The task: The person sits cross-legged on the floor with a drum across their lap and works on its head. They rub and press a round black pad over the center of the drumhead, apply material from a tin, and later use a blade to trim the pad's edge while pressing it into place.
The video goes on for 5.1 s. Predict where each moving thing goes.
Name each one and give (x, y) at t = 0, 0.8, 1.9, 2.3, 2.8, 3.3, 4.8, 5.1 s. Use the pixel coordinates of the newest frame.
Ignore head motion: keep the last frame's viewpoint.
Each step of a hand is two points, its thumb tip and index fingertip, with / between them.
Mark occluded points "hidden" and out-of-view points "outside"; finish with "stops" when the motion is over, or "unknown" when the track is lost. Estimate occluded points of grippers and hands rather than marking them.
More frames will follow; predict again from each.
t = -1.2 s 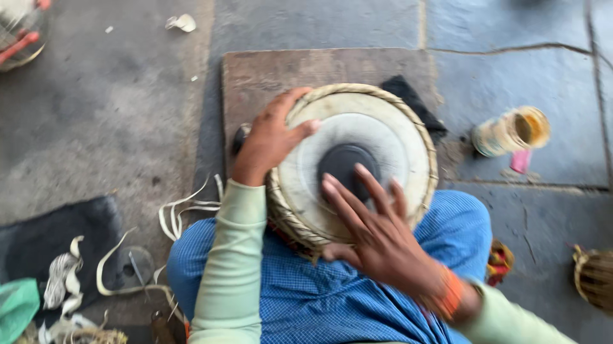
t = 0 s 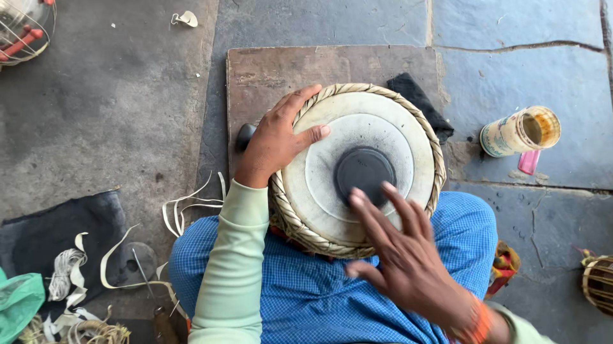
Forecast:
tabla drum with braided rim and black center: (357, 170) (351, 172) (350, 168) (350, 168) (344, 171) (343, 172) (347, 171) (349, 169)
left hand: (327, 131)/(316, 87) (324, 131)/(310, 84) (323, 135)/(306, 88) (321, 128)/(297, 89) (318, 129)/(309, 85) (314, 131)/(305, 89) (321, 130)/(308, 86) (321, 130)/(307, 88)
right hand: (349, 252)/(360, 186) (357, 256)/(358, 186) (353, 222)/(356, 158) (365, 219)/(381, 159) (344, 237)/(342, 167) (343, 229)/(359, 167) (352, 253)/(344, 178) (337, 243)/(333, 175)

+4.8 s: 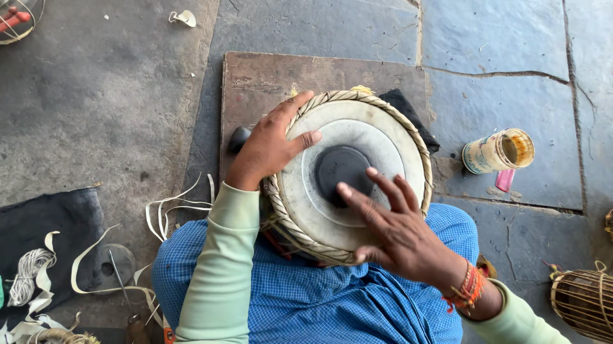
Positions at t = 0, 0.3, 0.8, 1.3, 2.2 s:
left hand: (322, 136)/(311, 92) (321, 136)/(310, 94) (315, 137)/(299, 101) (322, 139)/(313, 97) (320, 142)/(307, 96)
right hand: (350, 260)/(344, 185) (334, 249)/(333, 181) (349, 233)/(367, 173) (338, 254)/(343, 188) (337, 269)/(340, 197)

